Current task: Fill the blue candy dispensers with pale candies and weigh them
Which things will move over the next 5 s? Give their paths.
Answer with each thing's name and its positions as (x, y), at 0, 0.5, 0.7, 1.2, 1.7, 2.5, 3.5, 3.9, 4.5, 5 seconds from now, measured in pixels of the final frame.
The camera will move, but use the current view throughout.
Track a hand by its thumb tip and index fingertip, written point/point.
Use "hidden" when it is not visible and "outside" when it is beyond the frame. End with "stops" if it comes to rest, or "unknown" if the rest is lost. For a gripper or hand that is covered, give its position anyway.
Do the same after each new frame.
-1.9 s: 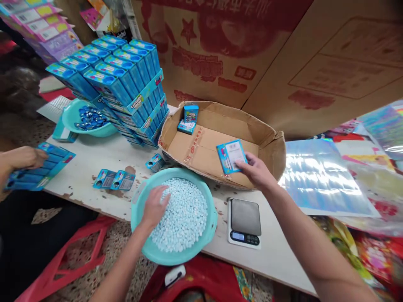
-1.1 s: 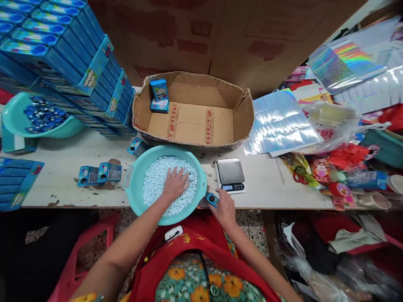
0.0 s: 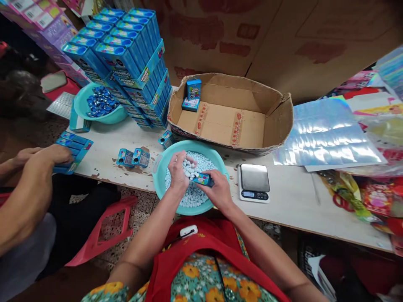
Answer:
blue candy dispenser: (201, 180) (202, 176) (202, 178) (204, 176) (213, 170) (201, 172) (203, 169) (209, 170) (200, 176) (203, 170)
left hand: (186, 151)/(186, 156) (189, 152)/(190, 157) (191, 152)/(191, 157) (190, 154)/(192, 157) (198, 168)/(197, 169) (188, 146)/(187, 148) (181, 151)/(186, 155) (196, 173)/(195, 172) (185, 148)/(187, 162) (178, 147)/(182, 161)
right hand: (197, 183)/(201, 174) (197, 180)/(201, 171) (198, 180)/(202, 171) (202, 178)/(206, 170) (213, 174)/(217, 166) (199, 174)/(203, 166) (201, 172)/(205, 163) (209, 175)/(214, 166) (199, 179)/(202, 171) (203, 177)/(207, 167)

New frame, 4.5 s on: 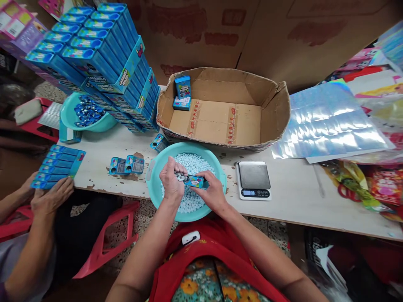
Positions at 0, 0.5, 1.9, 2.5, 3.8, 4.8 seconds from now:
blue candy dispenser: (195, 182) (198, 176) (268, 171) stops
blue candy dispenser: (182, 102) (182, 102) (213, 176) (218, 186) (197, 179) (199, 180)
left hand: (173, 157)/(177, 170) (166, 156)/(172, 169) (229, 176)/(223, 170) (209, 172)/(207, 168) (180, 154)/(181, 162) (186, 157)/(191, 163)
right hand: (193, 187)/(195, 178) (196, 184)/(200, 172) (215, 193)/(240, 153) (219, 188)/(224, 179) (193, 186)/(195, 174) (196, 184)/(197, 174)

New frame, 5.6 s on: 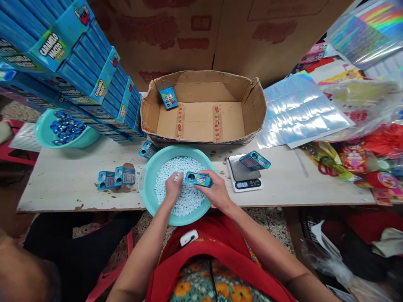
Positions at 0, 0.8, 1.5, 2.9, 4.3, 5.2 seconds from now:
blue candy dispenser: (255, 161) (255, 161) (255, 161) (255, 161) (138, 171) (118, 176)
blue candy dispenser: (198, 180) (191, 181) (192, 181) (206, 180) (264, 161) (255, 161)
left hand: (183, 174)/(183, 179) (168, 159)/(169, 163) (172, 157)/(173, 162) (200, 171)/(199, 169) (148, 169)/(137, 161) (206, 181)/(202, 183)
right hand: (195, 185)/(198, 175) (187, 187)/(188, 177) (187, 185)/(189, 175) (201, 188)/(206, 174) (264, 164)/(268, 158) (283, 167)/(279, 164)

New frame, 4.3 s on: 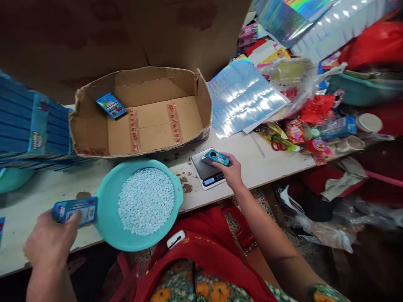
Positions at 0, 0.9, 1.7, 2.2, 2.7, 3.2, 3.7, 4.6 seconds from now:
blue candy dispenser: (76, 211) (63, 220) stops
blue candy dispenser: (216, 159) (209, 160) (153, 194) (155, 191) (211, 162) (213, 159) stops
blue candy dispenser: (111, 106) (111, 106) (111, 106) (111, 106) (111, 106) (122, 112) (151, 201) (160, 194)
left hand: (85, 208)/(70, 202) (167, 193)/(165, 195) (109, 181)/(119, 192) (104, 175)/(119, 186) (103, 132)/(97, 126) (120, 107)/(113, 104) (142, 186)/(148, 188) unknown
right hand: (215, 163)/(220, 154) (231, 162)/(230, 158) (146, 203)/(147, 189) (147, 200)/(147, 186) (207, 163)/(213, 158) (218, 159)/(230, 144) (145, 208)/(147, 174) (149, 206)/(154, 192)

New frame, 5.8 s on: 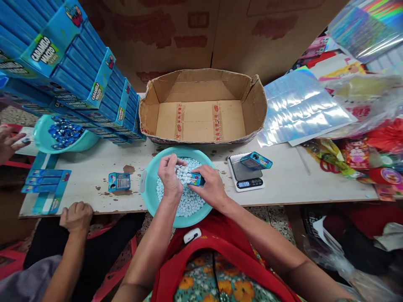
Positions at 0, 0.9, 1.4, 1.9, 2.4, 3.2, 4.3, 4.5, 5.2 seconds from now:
blue candy dispenser: (195, 179) (198, 170) (189, 180) (190, 180) (190, 181) (188, 183) (230, 169) (225, 178) (208, 180)
right hand: (192, 182)/(192, 173) (196, 176)/(199, 166) (187, 184)/(186, 175) (186, 185)/(187, 174) (187, 185)/(188, 174) (185, 191)/(188, 177) (258, 169)/(266, 151) (232, 187)/(230, 172) (211, 187)/(213, 176)

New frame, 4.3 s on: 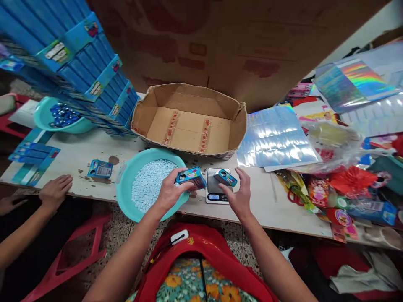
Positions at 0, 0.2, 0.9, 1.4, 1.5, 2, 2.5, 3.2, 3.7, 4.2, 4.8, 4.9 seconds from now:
blue candy dispenser: (225, 178) (225, 178) (225, 178) (225, 178) (225, 178) (225, 178) (225, 178) (225, 178) (225, 178) (225, 178) (226, 176) (220, 169)
blue candy dispenser: (190, 178) (183, 185) (172, 184) (179, 183) (177, 184) (183, 185) (251, 196) (271, 195) (268, 192) (274, 197) (264, 192) (255, 186)
left hand: (192, 183)/(189, 171) (169, 177)/(175, 172) (159, 171)/(160, 169) (158, 162)/(156, 160) (158, 160)/(158, 160) (150, 161)/(151, 165) (222, 173)/(224, 175) (228, 172)/(232, 171) (220, 173)/(217, 170) (224, 172)/(227, 174) (228, 178)/(230, 172) (225, 174)/(221, 167)
right hand: (217, 184)/(228, 170) (186, 194)/(191, 181) (172, 191)/(178, 182) (179, 192)/(184, 182) (178, 191)/(182, 181) (185, 196)/(190, 184) (249, 205)/(255, 198) (270, 203)/(274, 198) (267, 199)/(272, 194) (273, 204)/(277, 200) (261, 197)/(266, 192) (251, 192)/(256, 187)

